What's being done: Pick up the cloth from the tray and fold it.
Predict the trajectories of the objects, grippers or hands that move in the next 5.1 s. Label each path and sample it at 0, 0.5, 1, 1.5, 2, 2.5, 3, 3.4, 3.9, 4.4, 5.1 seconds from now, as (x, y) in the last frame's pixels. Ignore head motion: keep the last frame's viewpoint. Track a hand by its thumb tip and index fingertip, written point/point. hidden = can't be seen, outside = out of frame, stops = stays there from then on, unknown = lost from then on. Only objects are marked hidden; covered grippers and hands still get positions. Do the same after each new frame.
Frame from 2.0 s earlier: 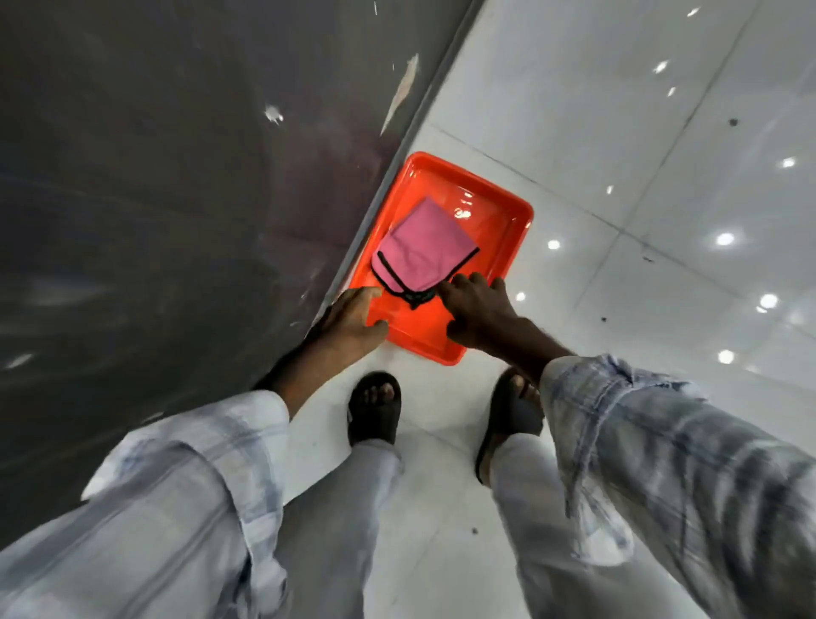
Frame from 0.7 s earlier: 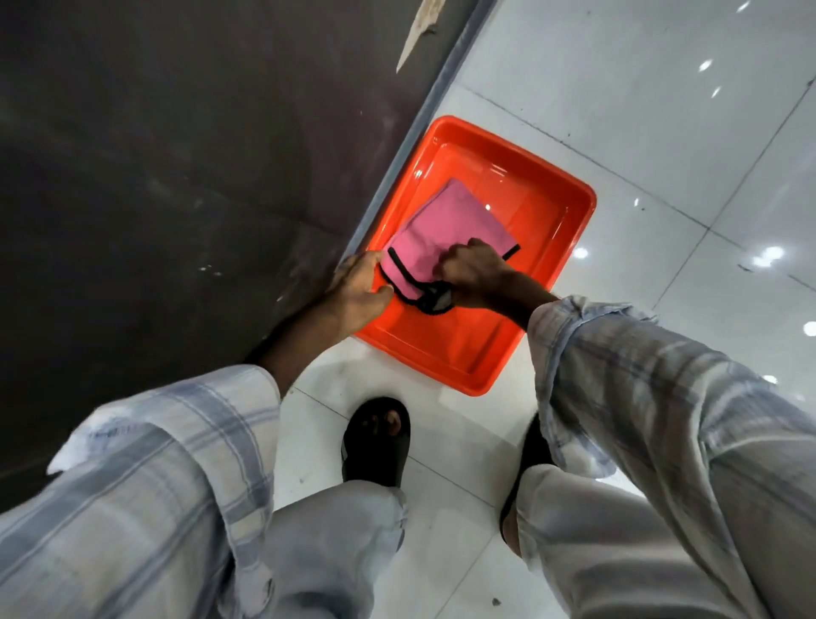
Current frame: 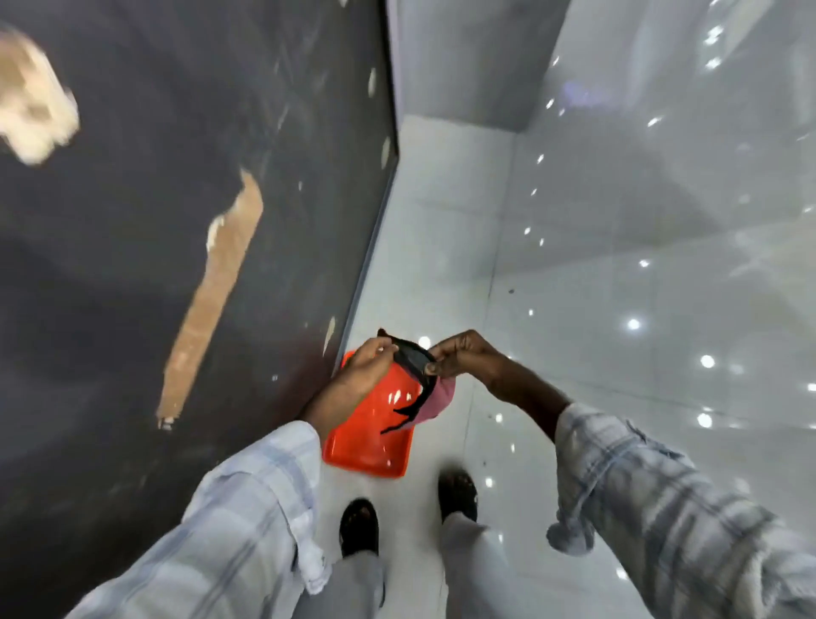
pink and gray cloth: (420, 379) outside hidden hidden hidden hidden hidden hidden hidden hidden hidden
left hand: (398, 346)/(403, 343) (725, 160)/(764, 154) unknown
right hand: (437, 370)/(431, 363) outside unknown

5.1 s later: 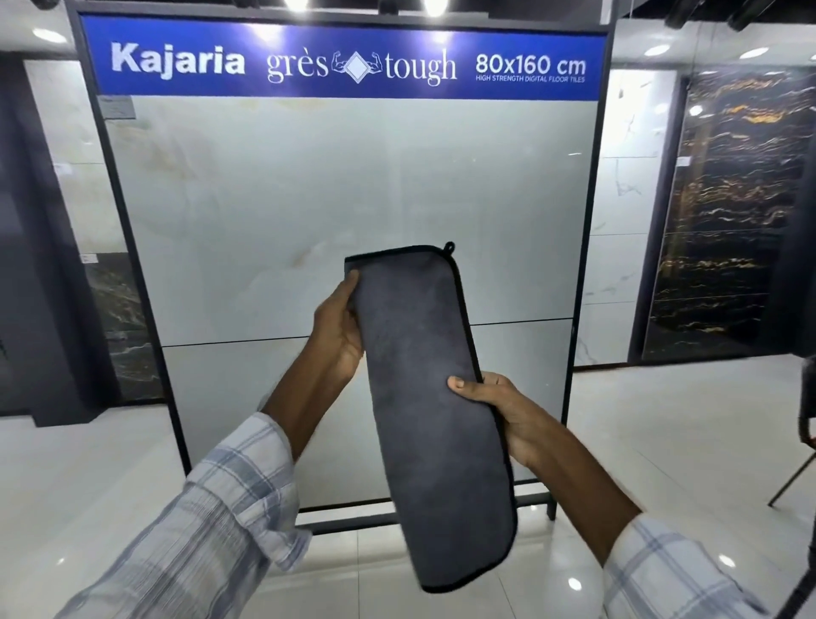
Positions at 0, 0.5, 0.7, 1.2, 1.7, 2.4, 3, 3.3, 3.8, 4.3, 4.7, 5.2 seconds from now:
pink and gray cloth: (431, 415) (448, 491) (445, 508) (473, 228) (449, 371) (437, 403) (425, 421) (431, 461) (453, 368) (486, 438) (574, 394) (599, 321)
left hand: (362, 272)/(377, 286) (412, 422)/(427, 436) (417, 452)/(422, 458) (403, 294)/(400, 294) (379, 315)/(384, 302) (404, 331)/(403, 359) (370, 373)/(404, 409) (406, 419)/(412, 429) (386, 350)/(396, 349) (456, 403)/(440, 412) (545, 343)/(554, 368) (586, 301)/(581, 306)
right hand: (444, 387)/(436, 388) (471, 439)/(467, 434) (469, 472)/(466, 467) (527, 295)/(519, 261) (501, 320)/(493, 298) (508, 357)/(493, 333) (443, 412)/(438, 406) (447, 422)/(446, 422) (491, 340)/(481, 336) (526, 410)/(520, 377) (585, 387)/(590, 385) (602, 319)/(621, 296)

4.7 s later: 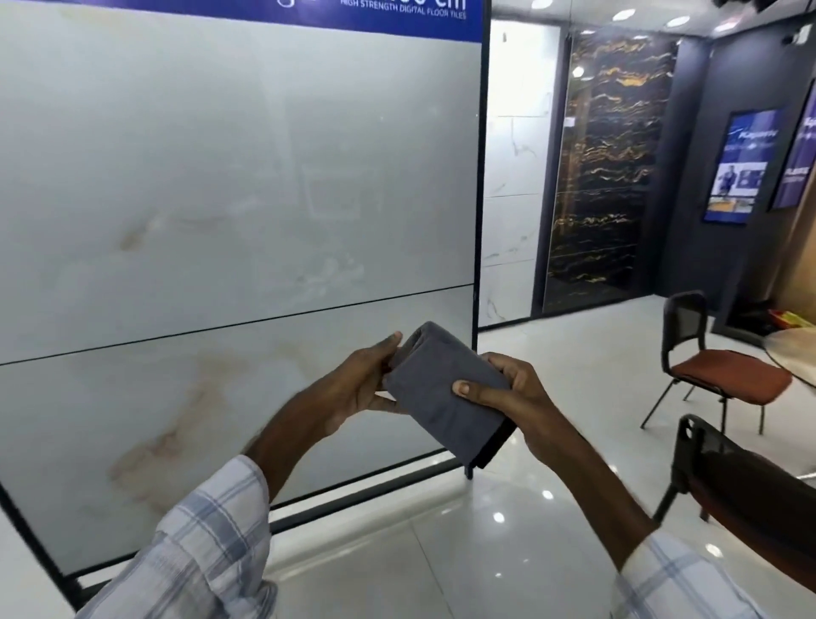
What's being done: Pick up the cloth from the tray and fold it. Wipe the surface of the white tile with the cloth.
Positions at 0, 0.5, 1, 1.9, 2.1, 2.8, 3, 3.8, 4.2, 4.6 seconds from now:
pink and gray cloth: (446, 393) (481, 294) (478, 231) (460, 153) (457, 138) (464, 95) (464, 95) (465, 58) stops
left hand: (409, 334)/(425, 362) (466, 272)/(462, 277) (471, 207)/(474, 212) (459, 138)/(455, 139) (455, 132)/(454, 128) (436, 115)/(430, 90) stops
right hand: (457, 385)/(466, 378) (485, 290)/(503, 263) (473, 220)/(494, 201) (449, 164)/(467, 134) (440, 148)/(463, 125) (457, 104)/(466, 75) (452, 108)/(461, 77) (453, 62)/(465, 34) stops

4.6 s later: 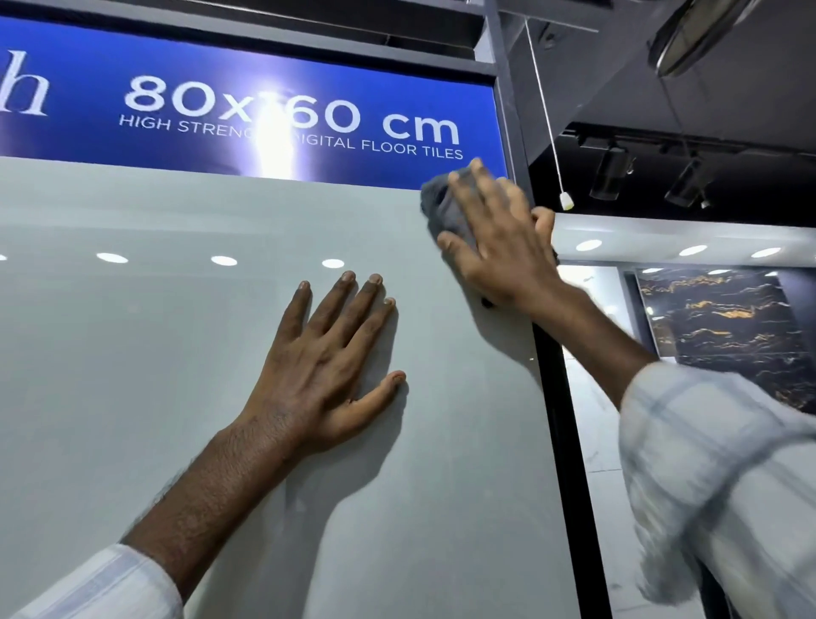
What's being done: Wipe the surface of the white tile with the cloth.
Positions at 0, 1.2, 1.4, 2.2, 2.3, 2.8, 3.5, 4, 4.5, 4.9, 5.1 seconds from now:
pink and gray cloth: (474, 230) (479, 292) (496, 310) (507, 370) (514, 378) (530, 464) outside outside outside outside outside
left hand: (391, 371)/(375, 298) (375, 459)/(363, 373) (367, 476)/(357, 387) (363, 512)/(350, 418) (359, 542)/(345, 443) outside/(337, 562) outside outside outside stops
right hand: (442, 232)/(458, 173) (460, 306)/(465, 241) (455, 346)/(476, 277) (475, 392)/(494, 320) (478, 401)/(505, 332) (489, 508)/(523, 433) outside outside outside outside outside

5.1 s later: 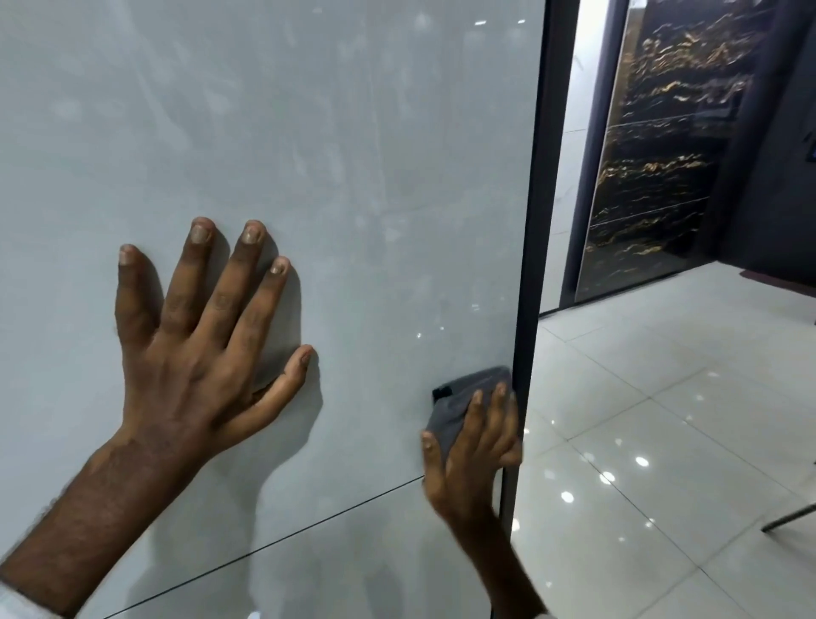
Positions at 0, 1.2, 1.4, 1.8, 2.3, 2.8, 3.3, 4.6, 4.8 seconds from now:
pink and gray cloth: (469, 421) (446, 408) (388, 467) (421, 408) (422, 320) (414, 241) (401, 182) (305, 18) outside
left hand: (292, 335)/(256, 254) (239, 367)/(212, 291) (242, 366)/(213, 293) (241, 366)/(215, 296) (242, 365)/(216, 296) (166, 269)/(132, 178) (188, 240)/(105, 108) (109, 74)/outside outside
right hand: (430, 424)/(481, 384) (413, 392)/(482, 367) (343, 467)/(403, 426) (379, 398)/(446, 365) (360, 333)/(436, 290) (355, 235)/(439, 177) (335, 195)/(419, 120) (220, 51)/outside outside

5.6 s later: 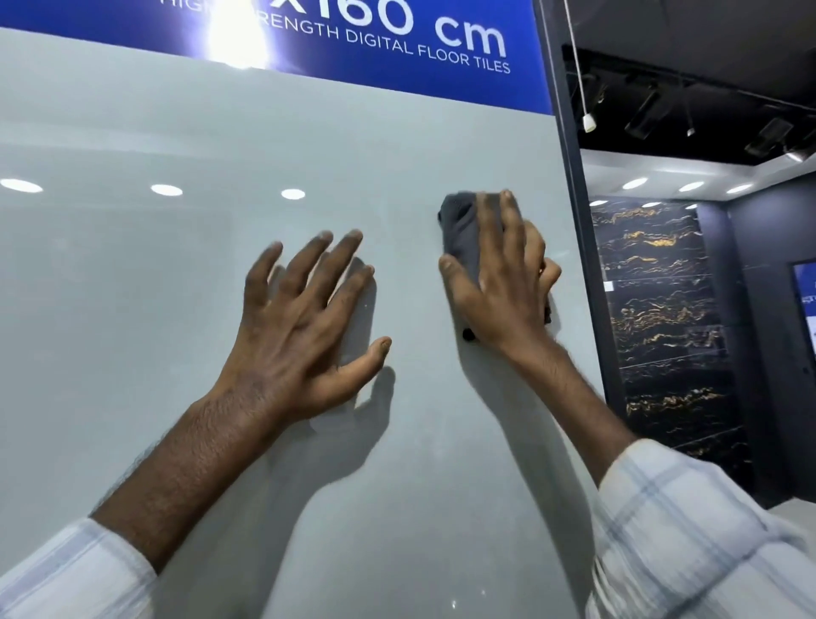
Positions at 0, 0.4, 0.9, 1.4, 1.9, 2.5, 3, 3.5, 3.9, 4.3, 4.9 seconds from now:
pink and gray cloth: (488, 262) (469, 224) (458, 191) (459, 141) (445, 133) (353, 160) (386, 135) (402, 182) (372, 285) (367, 351) (420, 320)
left hand: (375, 333)/(349, 261) (364, 284)/(330, 208) (364, 289)/(333, 212) (364, 292)/(333, 216) (363, 291)/(332, 214) (294, 287)/(270, 210) (293, 288)/(270, 211) (287, 364)/(267, 282) (282, 434)/(264, 346) (277, 508)/(256, 412) (281, 531)/(259, 438)
right hand: (444, 260)/(483, 196) (425, 225)/(459, 159) (416, 185)/(446, 120) (417, 132)/(453, 74) (395, 140)/(426, 76) (332, 174)/(338, 92) (351, 142)/(365, 67) (369, 200)/(379, 123) (353, 310)/(351, 225) (352, 383)/(345, 299) (390, 356)/(410, 276)

